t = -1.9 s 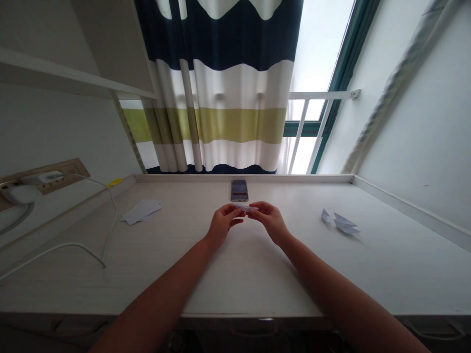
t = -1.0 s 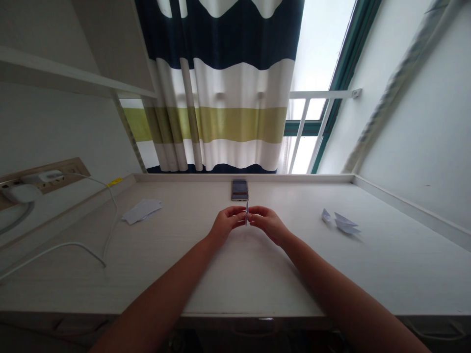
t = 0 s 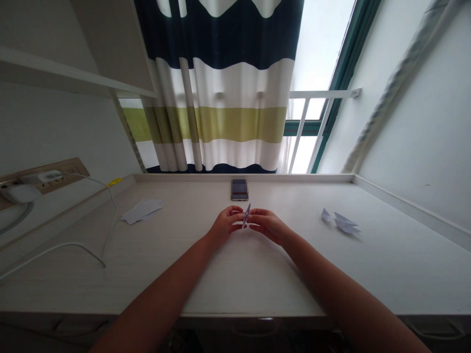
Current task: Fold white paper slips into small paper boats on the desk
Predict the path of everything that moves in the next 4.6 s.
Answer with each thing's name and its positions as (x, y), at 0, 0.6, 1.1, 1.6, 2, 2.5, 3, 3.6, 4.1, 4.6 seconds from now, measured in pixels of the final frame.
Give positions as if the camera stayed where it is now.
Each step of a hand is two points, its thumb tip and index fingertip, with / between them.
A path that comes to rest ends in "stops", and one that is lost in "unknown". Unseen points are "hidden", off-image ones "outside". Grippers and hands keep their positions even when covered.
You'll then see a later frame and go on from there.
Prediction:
small white paper boat: (246, 217) (246, 218) (246, 217) (246, 217) (247, 217) (247, 215) (248, 210) (252, 204) (281, 198) (309, 210)
left hand: (246, 214)/(243, 212) (245, 216)/(241, 214) (246, 215)/(243, 213) (245, 216)/(242, 213) (245, 215)/(243, 213) (245, 214)/(243, 212) (250, 217)/(243, 211) (249, 210)/(246, 209) (277, 196)/(275, 194) (300, 206)/(304, 198)
right hand: (248, 218)/(247, 215) (249, 218)/(245, 218) (249, 217)/(246, 217) (250, 217)/(247, 218) (250, 217)/(247, 218) (250, 214)/(247, 216) (252, 211)/(250, 213) (260, 201)/(260, 201) (290, 197)/(291, 199) (320, 214)/(320, 215)

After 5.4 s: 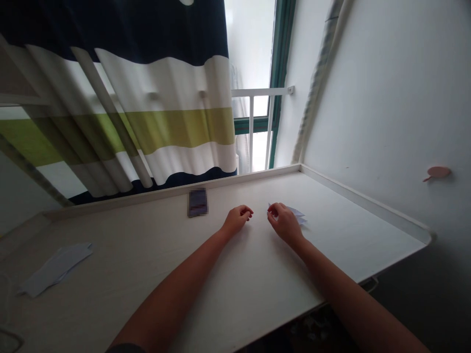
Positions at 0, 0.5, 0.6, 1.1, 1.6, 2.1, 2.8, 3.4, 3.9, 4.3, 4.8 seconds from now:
white paper slip: (57, 268) (57, 268) (57, 268) (57, 268) (54, 266) (41, 260) (165, 225) (197, 237) (194, 242) (196, 244) (196, 236)
left hand: (249, 214)/(254, 215) (194, 223)/(199, 225) (171, 229)/(177, 230) (69, 269)/(70, 261) (52, 272)/(62, 273) (27, 269)/(36, 265) (158, 226)/(158, 225) (189, 230)/(194, 224) (184, 236)/(192, 231) (194, 240)/(195, 233) (198, 240)/(198, 234)
right hand: (270, 214)/(268, 214) (206, 229)/(204, 230) (188, 232)/(186, 233) (114, 261)/(115, 264) (117, 263)/(116, 265) (118, 263)/(116, 264) (174, 224)/(180, 220) (207, 226)/(208, 224) (208, 231)/(203, 230) (203, 237)/(205, 230) (204, 231)/(206, 226)

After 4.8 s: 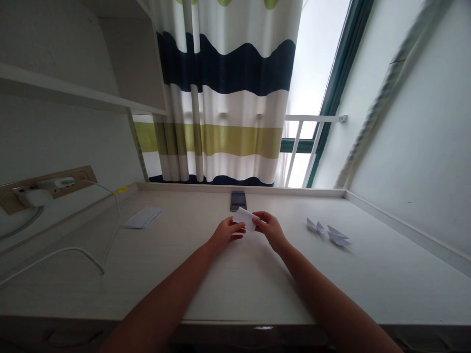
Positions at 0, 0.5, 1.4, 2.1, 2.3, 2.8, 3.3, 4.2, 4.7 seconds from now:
left hand: (245, 224)/(244, 221) (245, 222)/(245, 224) (244, 222)/(244, 225) (241, 221)/(241, 224) (241, 220)/(240, 223) (240, 218)/(239, 222) (238, 217)/(238, 219) (242, 222)/(242, 225) (244, 224)/(243, 228)
right hand: (252, 218)/(252, 216) (248, 222)/(249, 221) (249, 220)/(250, 222) (249, 221)/(249, 223) (248, 223)/(250, 225) (247, 224)/(249, 226) (247, 225)/(249, 226) (252, 218)/(253, 219) (254, 216)/(254, 217)

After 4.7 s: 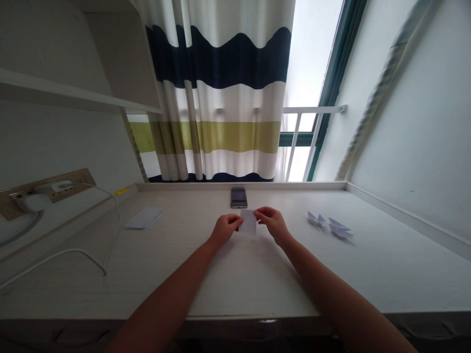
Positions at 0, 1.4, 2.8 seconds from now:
left hand: (244, 220)/(244, 224) (242, 215)/(243, 214) (241, 218)/(247, 216)

